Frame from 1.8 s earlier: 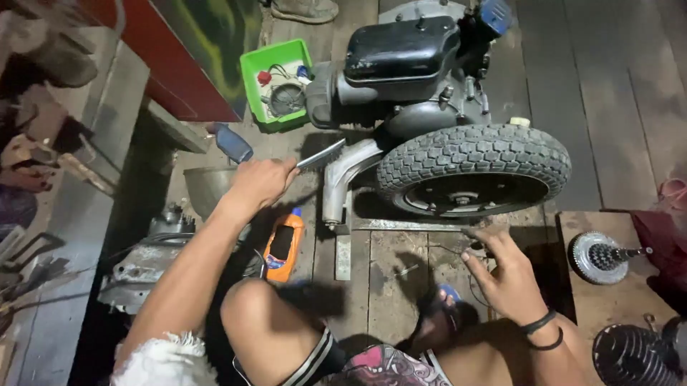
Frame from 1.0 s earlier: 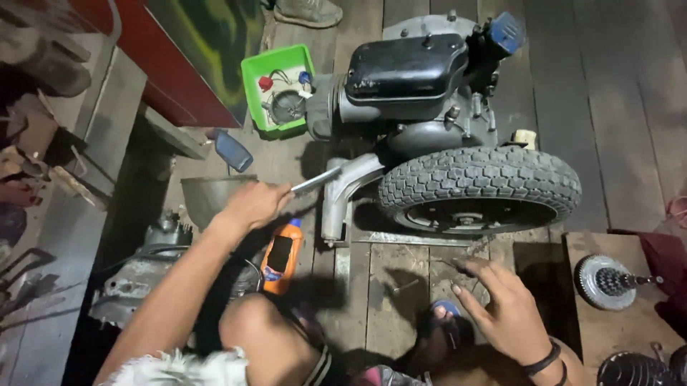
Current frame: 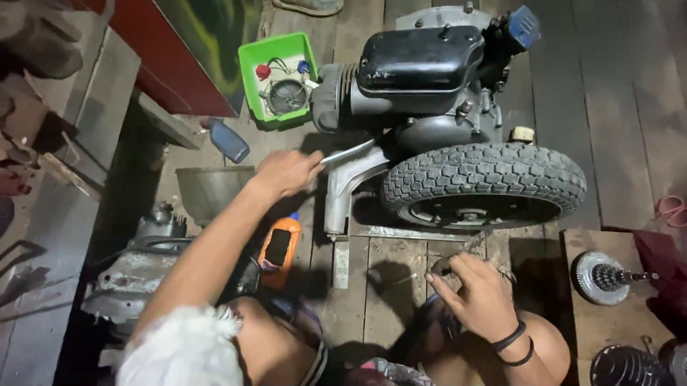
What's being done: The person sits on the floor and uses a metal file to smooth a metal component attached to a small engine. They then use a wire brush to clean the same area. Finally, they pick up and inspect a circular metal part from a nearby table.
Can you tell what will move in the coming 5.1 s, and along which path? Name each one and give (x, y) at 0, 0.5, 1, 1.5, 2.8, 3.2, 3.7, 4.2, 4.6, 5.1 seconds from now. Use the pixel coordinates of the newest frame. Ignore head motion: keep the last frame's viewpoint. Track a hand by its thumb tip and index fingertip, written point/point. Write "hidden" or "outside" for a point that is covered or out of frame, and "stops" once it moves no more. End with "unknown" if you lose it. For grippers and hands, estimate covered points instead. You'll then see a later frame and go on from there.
wire brush with red handle: (340, 154) (311, 170) (345, 166) (340, 164) (320, 175) (318, 176) (350, 156) (350, 163) (340, 175) (322, 188)
left hand: (319, 167)/(309, 163) (289, 185)/(283, 182) (325, 173)/(313, 171) (318, 175)/(311, 170) (298, 188)/(287, 184) (297, 189)/(289, 185) (328, 169)/(323, 163) (329, 177)/(322, 172) (319, 189)/(313, 183) (300, 204)/(291, 198)
right hand: (432, 278)/(450, 274) (426, 280)/(442, 269) (418, 285)/(432, 276) (418, 289)/(429, 277) (416, 293)/(429, 280) (416, 297)/(426, 280) (407, 290)/(420, 279) (410, 289)/(423, 277) (415, 289)/(425, 273) (414, 304)/(423, 286)

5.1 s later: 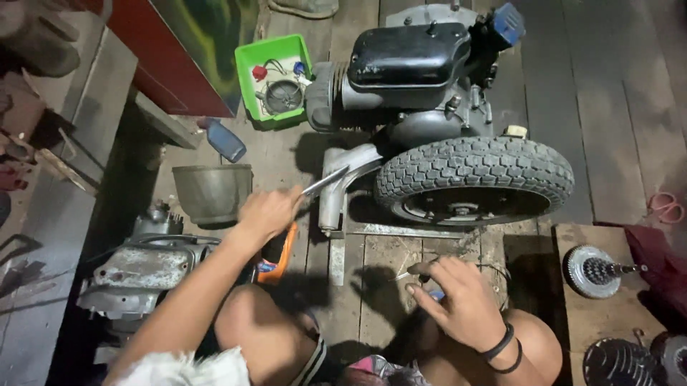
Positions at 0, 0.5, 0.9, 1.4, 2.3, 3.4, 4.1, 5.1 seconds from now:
wire brush with red handle: (320, 183) (347, 169) (339, 168) (345, 160) (334, 171) (340, 176) (362, 239) (398, 224)
left hand: (299, 199)/(290, 194) (324, 186)/(320, 181) (320, 184)/(314, 176) (327, 178)/(320, 176) (311, 191)/(305, 186) (312, 192)/(313, 193) (357, 280)/(350, 267) (415, 274)/(407, 251)
right hand: (411, 289)/(419, 272) (408, 289)/(418, 274) (406, 286)/(412, 270) (409, 286)/(418, 271) (407, 286)/(414, 270) (396, 286)/(412, 275) (401, 298)/(408, 287) (414, 270)/(412, 247)

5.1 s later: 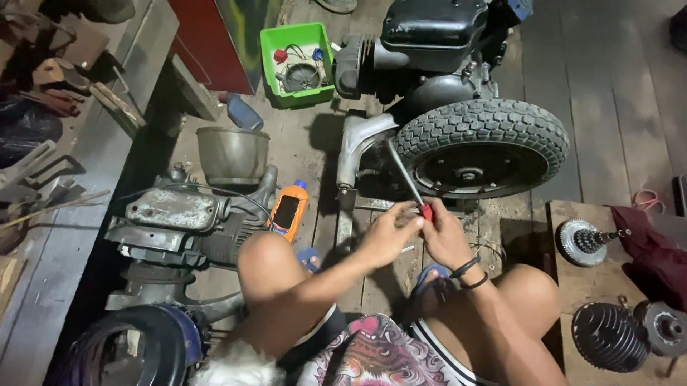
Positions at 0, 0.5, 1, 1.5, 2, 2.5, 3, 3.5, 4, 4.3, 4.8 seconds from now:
wire brush with red handle: (408, 180) (379, 183) (367, 163) (366, 151) (346, 158) (368, 132) (363, 160) (371, 157) (370, 169) (369, 164) (371, 181)
left hand: (421, 221)/(414, 205) (322, 169)/(304, 156) (319, 165)/(298, 156) (313, 172)/(297, 165) (317, 170)/(300, 161) (316, 167)/(299, 161) (320, 166)/(302, 159) (325, 163)/(306, 155) stops
right hand: (420, 222)/(419, 204) (387, 206)/(386, 211) (371, 184)/(375, 191) (372, 170)/(378, 170) (355, 182)/(363, 184) (375, 153)/(380, 156) (369, 181)/(372, 186) (375, 178)/(375, 181) (373, 189)/(374, 190) (371, 181)/(371, 179) (373, 199)/(377, 200)

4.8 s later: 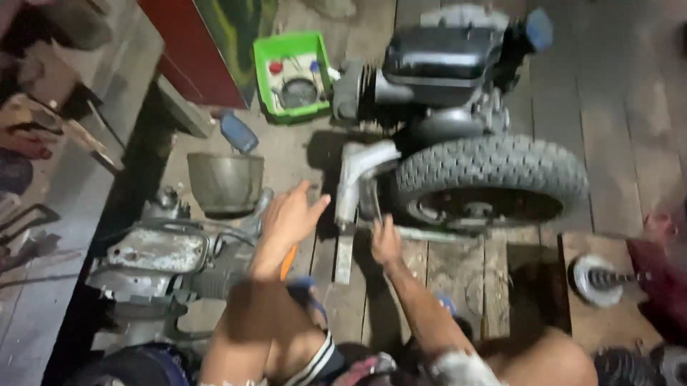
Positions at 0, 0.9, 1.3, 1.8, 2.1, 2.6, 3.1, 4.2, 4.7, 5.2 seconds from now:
wire brush with red handle: (375, 204) (395, 183) (379, 175) (382, 206) (375, 190) (382, 207) (383, 187) (442, 239) (444, 236) (471, 251)
left hand: (328, 199)/(304, 187) (325, 203)/(309, 188) (324, 207)/(311, 192) (327, 207)/(316, 193) (332, 207)/(321, 193) (326, 206)/(320, 195) (330, 209)/(325, 196) (332, 192)/(333, 183) (312, 220)/(310, 199) (314, 230)/(314, 207)
right hand: (377, 223)/(381, 224) (389, 201)/(392, 200) (376, 197)/(379, 197) (383, 229)/(389, 226) (374, 209)/(379, 211) (387, 227)/(393, 232) (380, 207)/(384, 209) (468, 258)/(476, 240) (471, 255)/(479, 242) (504, 275)/(517, 266)

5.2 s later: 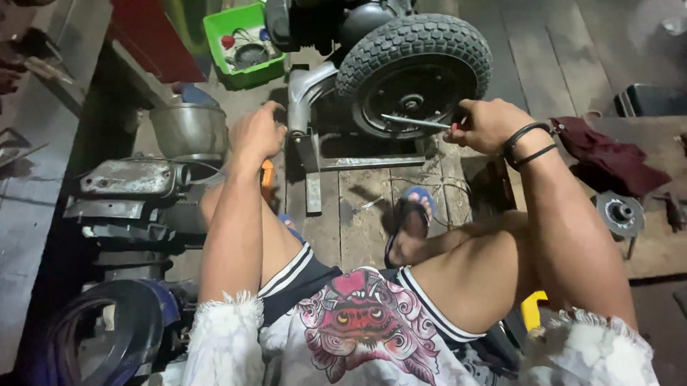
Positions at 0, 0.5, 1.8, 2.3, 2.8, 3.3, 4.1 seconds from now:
wire brush with red handle: (423, 123) (424, 132) (322, 182) (323, 180) (335, 185) (330, 180) (342, 180)
left hand: (279, 129)/(277, 111) (285, 127)/(282, 106) (279, 117)/(268, 111) (287, 115)/(279, 104) (290, 117)/(281, 104) (300, 118)/(292, 105) (305, 118)/(295, 108)
right hand: (453, 134)/(465, 129) (456, 146)/(466, 139) (342, 186)/(346, 176) (342, 188)/(355, 192) (351, 194)/(359, 198) (347, 189)/(362, 199) (342, 191)/(353, 191)

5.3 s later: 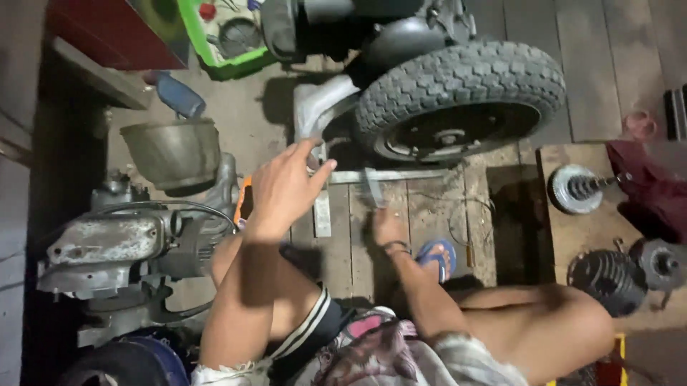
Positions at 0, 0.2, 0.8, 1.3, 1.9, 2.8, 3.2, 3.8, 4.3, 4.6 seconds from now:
wire brush with red handle: (375, 191) (364, 192) (458, 186) (474, 186) (344, 182) (338, 174) (349, 154) (347, 164) (357, 178) (361, 141)
left hand: (328, 167)/(316, 148) (329, 173)/(319, 151) (334, 163)/(323, 142) (324, 161)/(314, 141) (304, 164)/(292, 143) (308, 168)/(298, 146) (310, 162)/(298, 141) (310, 163)/(300, 143) (307, 165)/(296, 143) (304, 163)/(292, 143)
right hand: (381, 214)/(387, 212) (373, 209)/(377, 214) (452, 206)/(460, 204) (461, 205)/(469, 206) (348, 206)/(351, 198) (341, 196)/(344, 194) (352, 187)/(355, 176) (360, 191)/(356, 178) (360, 201)/(366, 196) (358, 163)/(363, 158)

